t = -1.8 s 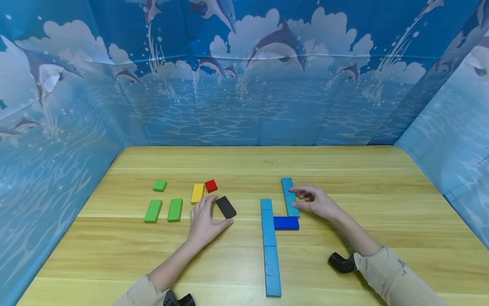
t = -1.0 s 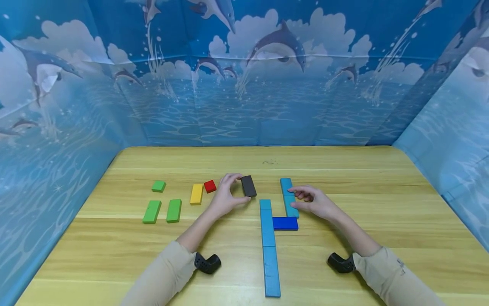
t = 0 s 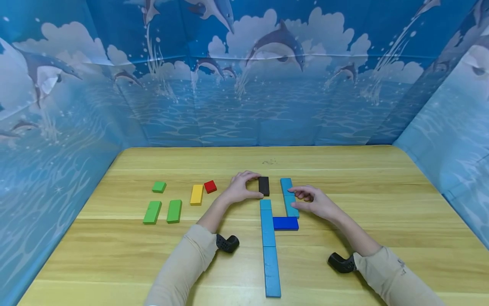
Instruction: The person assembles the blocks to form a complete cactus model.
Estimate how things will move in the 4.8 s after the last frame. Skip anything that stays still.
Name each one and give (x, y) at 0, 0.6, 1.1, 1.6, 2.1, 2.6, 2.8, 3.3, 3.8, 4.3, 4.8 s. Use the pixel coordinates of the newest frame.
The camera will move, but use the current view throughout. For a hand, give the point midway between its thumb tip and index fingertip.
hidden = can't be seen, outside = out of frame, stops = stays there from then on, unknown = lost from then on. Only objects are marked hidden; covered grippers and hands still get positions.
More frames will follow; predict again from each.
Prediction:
yellow rectangular block: (197, 195) (197, 195) (197, 195) (197, 195) (197, 195) (197, 195) (197, 195) (197, 195) (197, 194) (201, 180) (232, 167)
left hand: (269, 185) (269, 186) (270, 187) (270, 188) (265, 181) (230, 180) (216, 183) (205, 192) (204, 194) (210, 182) (239, 169)

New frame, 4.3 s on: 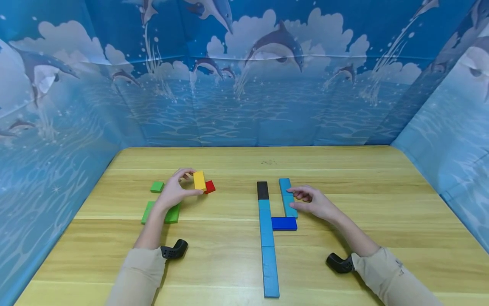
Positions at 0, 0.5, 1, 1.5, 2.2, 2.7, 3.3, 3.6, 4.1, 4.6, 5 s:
yellow rectangular block: (199, 180) (230, 167) (250, 166) (257, 168) (260, 169) (261, 172) stops
left hand: (208, 182) (238, 169) (257, 166) (265, 167) (265, 165) (267, 168) (267, 170) (268, 170) (257, 162) (228, 174) (216, 183)

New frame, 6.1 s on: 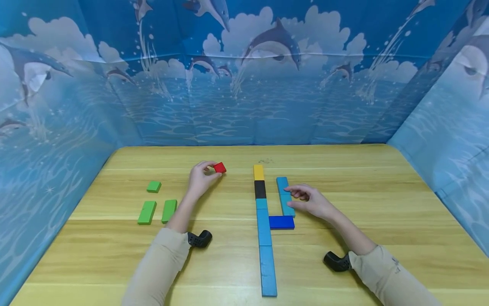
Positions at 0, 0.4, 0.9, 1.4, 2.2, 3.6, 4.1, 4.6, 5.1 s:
small red square block: (219, 168) (238, 161) (248, 161) (251, 161) (255, 161) stops
left hand: (227, 169) (245, 162) (255, 161) (258, 160) (266, 163) (263, 159) (244, 172) (199, 195) (174, 206)

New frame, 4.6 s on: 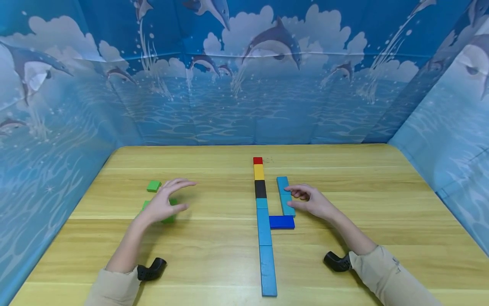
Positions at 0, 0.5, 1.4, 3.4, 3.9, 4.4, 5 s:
green rectangular block: (170, 212) (170, 212) (179, 210) (245, 199) stops
left hand: (199, 194) (174, 205) (183, 208) (247, 200) (247, 200) (239, 194) (183, 198)

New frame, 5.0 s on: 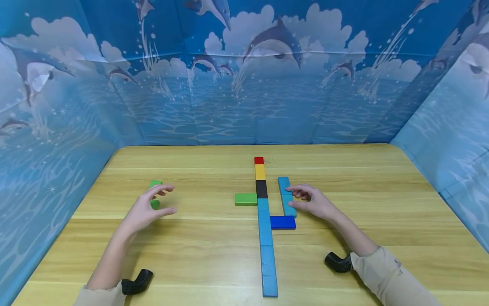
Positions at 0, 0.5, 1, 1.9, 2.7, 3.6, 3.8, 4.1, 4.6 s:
green rectangular block: (154, 204) (154, 204) (154, 204) (158, 206) (216, 180) (235, 181) stops
left hand: (183, 198) (158, 211) (156, 214) (164, 206) (222, 181) (242, 181) stops

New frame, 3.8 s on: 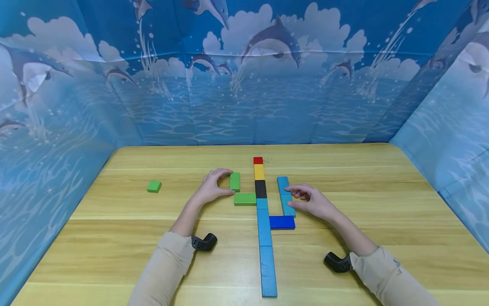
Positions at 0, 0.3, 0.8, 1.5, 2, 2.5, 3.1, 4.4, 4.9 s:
small green square block: (154, 186) (154, 186) (154, 186) (154, 186) (154, 186) (154, 186) (154, 186) (156, 186) (164, 171)
left hand: (241, 182) (241, 182) (240, 178) (241, 181) (241, 181) (224, 171) (171, 174) (159, 186) (170, 172)

